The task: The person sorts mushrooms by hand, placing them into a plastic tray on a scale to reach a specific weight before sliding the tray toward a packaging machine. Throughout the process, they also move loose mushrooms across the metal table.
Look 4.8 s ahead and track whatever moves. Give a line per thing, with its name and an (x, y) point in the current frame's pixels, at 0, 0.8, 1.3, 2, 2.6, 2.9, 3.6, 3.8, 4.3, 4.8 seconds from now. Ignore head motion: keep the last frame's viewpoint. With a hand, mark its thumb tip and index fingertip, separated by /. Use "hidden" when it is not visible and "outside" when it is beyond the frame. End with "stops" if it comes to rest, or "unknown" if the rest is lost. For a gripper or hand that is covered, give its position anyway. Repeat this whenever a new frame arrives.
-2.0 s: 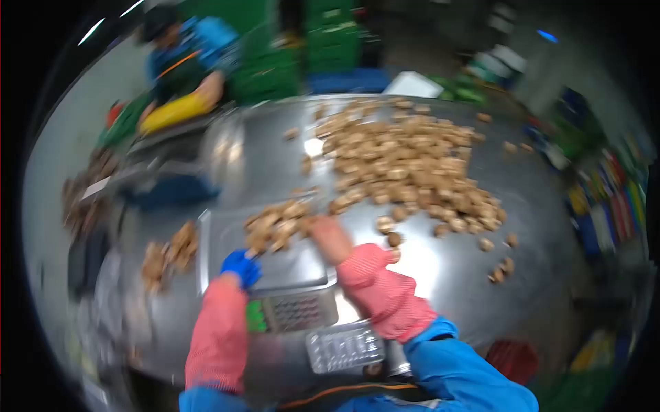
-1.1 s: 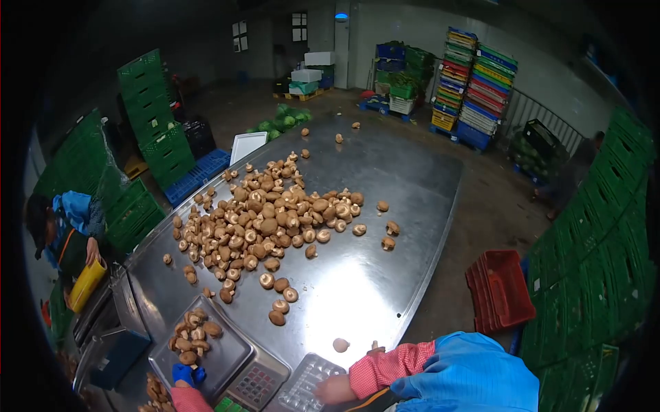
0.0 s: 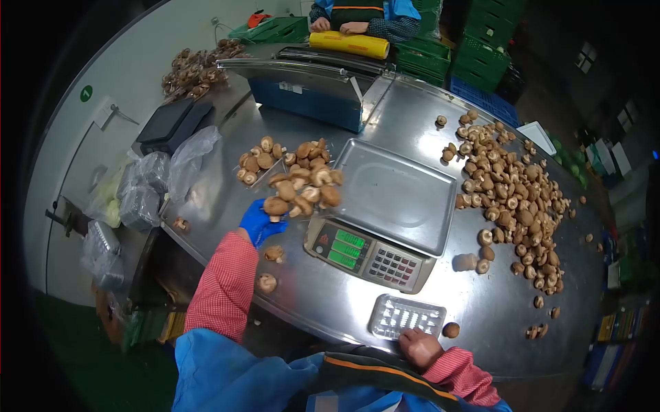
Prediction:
clear plastic tray: (303, 192) (263, 213) stops
clear plastic tray: (407, 318) (407, 318) (407, 318) (414, 323) (527, 342) (544, 300) (511, 283) (505, 288) (486, 257) (440, 212)
left hand: (278, 214)/(275, 200) (243, 232)/(239, 225) (256, 214)/(255, 205) (385, 301)/(390, 300) (472, 284)/(482, 248) (505, 238)/(500, 247) (509, 274)/(507, 255) (502, 266)/(493, 259) (478, 241)/(473, 222) (435, 195)/(434, 181)
right hand: (408, 347)/(405, 340) (408, 346)/(407, 342) (403, 345)/(403, 342) (422, 348)/(424, 345) (541, 339)/(538, 337) (550, 304)/(548, 303) (521, 285)/(516, 279) (514, 296)/(508, 288) (485, 269)/(475, 265) (485, 267)/(491, 260)

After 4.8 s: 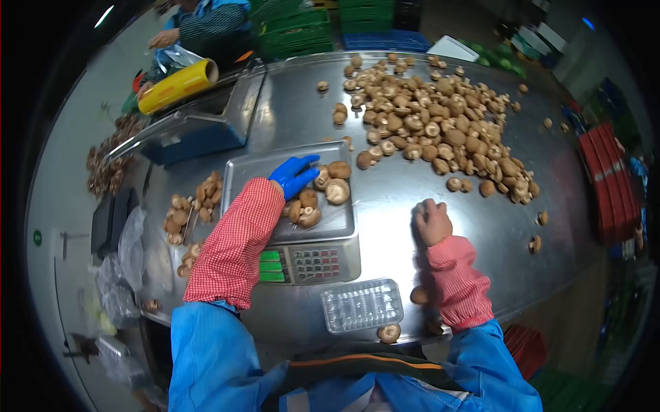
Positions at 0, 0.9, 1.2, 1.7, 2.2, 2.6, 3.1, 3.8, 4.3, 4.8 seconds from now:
clear plastic tray: (316, 194) (306, 197) (304, 195) (310, 193) (308, 195) (274, 161) (214, 120) (180, 103) stops
clear plastic tray: (362, 305) (362, 305) (362, 305) (362, 305) (362, 305) (362, 305) (359, 304) (454, 272) (538, 230) (484, 196)
brown mushroom: (424, 209) (328, 174) (325, 172) (328, 180) (328, 180) (286, 138) hidden hidden hidden hidden
left hand: (314, 174)/(313, 158) (279, 222)/(274, 222) (279, 222)/(273, 222) (282, 225)/(273, 223) (275, 214)/(270, 208) (249, 190)/(246, 181) (213, 142)/(217, 140) (463, 247)/(465, 240) (469, 197)/(459, 161) (492, 215)/(480, 173)
right hand: (421, 216)/(426, 205) (322, 191)/(324, 178) (320, 203)/(323, 190) (369, 332)/(372, 328) (370, 331)/(373, 328) (370, 331)/(373, 328) (376, 314)/(380, 309) (479, 259)/(480, 246) (554, 225)/(553, 223) (506, 202)/(500, 200)

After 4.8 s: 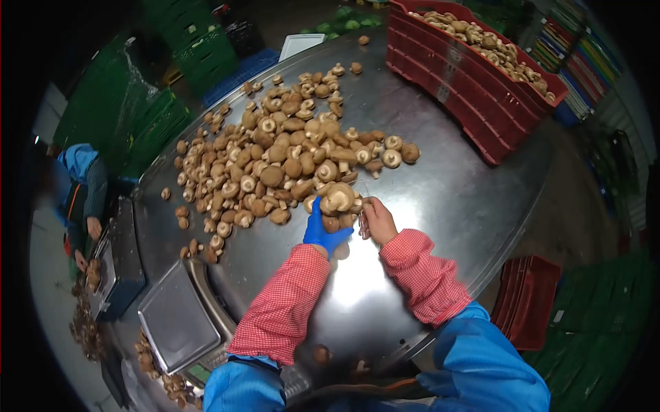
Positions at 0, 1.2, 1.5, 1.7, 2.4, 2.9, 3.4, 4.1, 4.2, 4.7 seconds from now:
clear plastic tray: (342, 211) (187, 319) (185, 313) (185, 317) (185, 317) (185, 317) (184, 323) (186, 307) (189, 304) (125, 291)
clear plastic tray: (294, 380) (294, 380) (294, 380) (294, 380) (294, 380) (294, 380) (294, 380) (294, 380) (294, 380) (277, 379)
brown mushroom: hidden (273, 283) (273, 283) (275, 277) (200, 327) (233, 303) (305, 306) stops
brown mushroom: hidden (181, 337) (168, 337) (161, 336) (156, 335) (171, 332) (171, 332) (166, 315) (167, 310) (114, 300)
left hand: (353, 235)/(315, 196) (164, 291)/(186, 290) (166, 292)/(171, 284) (135, 306)/(141, 299) (162, 335)/(150, 326) (165, 347)/(164, 341) (199, 354)/(195, 359) (192, 334)/(185, 333) (192, 331)/(187, 326) (132, 312)/(130, 308)
right hand: (366, 205)/(360, 206) (198, 319)/(209, 321) (206, 320)/(211, 307) (271, 281)/(268, 261) (194, 345)/(186, 329) (215, 331)/(209, 317) outside (279, 405)/(278, 401) (279, 404)/(278, 400) (269, 407)/(267, 404)

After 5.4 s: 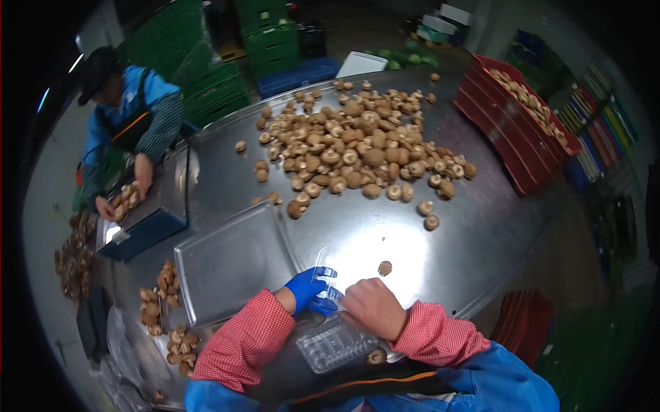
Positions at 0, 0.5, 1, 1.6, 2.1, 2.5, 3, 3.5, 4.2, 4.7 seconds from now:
clear plastic tray: (340, 286) (476, 209) (407, 194) (409, 225) (374, 237) (280, 252) (253, 258) (251, 264) (246, 253) (248, 252)
brown mushroom: hidden hidden hidden hidden hidden (376, 273) (376, 273) (344, 265) (271, 236) (271, 236)
left hand: (330, 279)/(334, 279) (379, 207)/(351, 179) (406, 216)/(379, 176) (417, 247)/(406, 205) (357, 230)/(348, 221) (275, 232)/(268, 223) (225, 249)/(226, 242) (250, 296)/(235, 288) (214, 302)/(206, 295) (244, 291)/(234, 297)
right hand: (354, 309)/(355, 293) (485, 197)/(483, 196) (427, 186)/(423, 185) (432, 219)/(416, 218) (401, 231)/(386, 232) (310, 251)/(304, 260) (357, 265)/(362, 260) (329, 270)/(333, 257) (318, 300)/(320, 289) (363, 360)/(360, 356)

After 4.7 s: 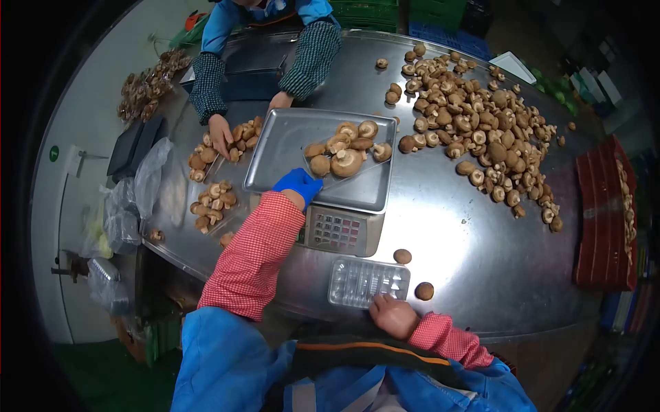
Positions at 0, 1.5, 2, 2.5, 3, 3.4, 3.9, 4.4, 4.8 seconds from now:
clear plastic tray: (346, 152) (234, 118) stops
clear plastic tray: (368, 283) (419, 265) (398, 257) (376, 241) (379, 248) (403, 241) (514, 241) (514, 221) (477, 193)
left hand: (320, 184)/(305, 184) (331, 114)/(344, 136) (378, 200)/(380, 204) (309, 179)/(303, 159) (264, 144)/(251, 125) (280, 84)/(278, 74) (424, 154)/(424, 119) (452, 186)/(460, 141) (475, 209)/(475, 166)
right hand: (379, 314)/(379, 309) (436, 255)/(438, 252) (414, 265)/(419, 263) (382, 238)/(379, 229) (383, 233)/(382, 233) (425, 219)/(422, 220) (530, 242)/(531, 242) (532, 219)/(531, 216) (501, 196)/(495, 195)

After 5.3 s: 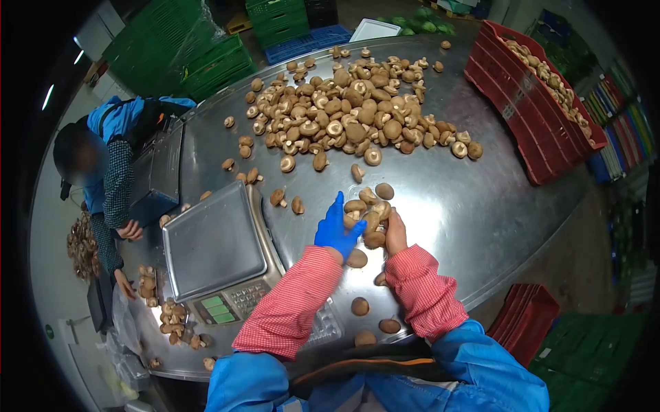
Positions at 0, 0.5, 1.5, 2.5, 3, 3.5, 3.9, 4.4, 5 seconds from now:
clear plastic tray: (151, 241) (151, 241) (151, 241) (151, 241) (151, 241) (151, 241) (151, 241) (163, 256) (179, 275)
clear plastic tray: (368, 219) (295, 224) (223, 234) (218, 231) (187, 228) (146, 180) (147, 174) stops
brown mushroom: hidden (339, 181) (297, 208) (236, 218) hidden hidden hidden hidden hidden
left hand: (360, 221)/(337, 195) (278, 208)/(273, 196) (190, 273)/(192, 273) (208, 260)/(206, 259) (177, 255)/(177, 247) (151, 202)/(149, 213) (149, 221)/(148, 227) (180, 204)/(182, 208) (178, 272)/(172, 251)
right hand: (393, 209)/(378, 208) (315, 222)/(305, 228) (292, 207)/(294, 206) (237, 213)/(236, 204) (310, 354)/(311, 345) (327, 351)/(325, 348) (325, 351)/(327, 346) (319, 347)/(321, 343) (320, 348)/(320, 343)

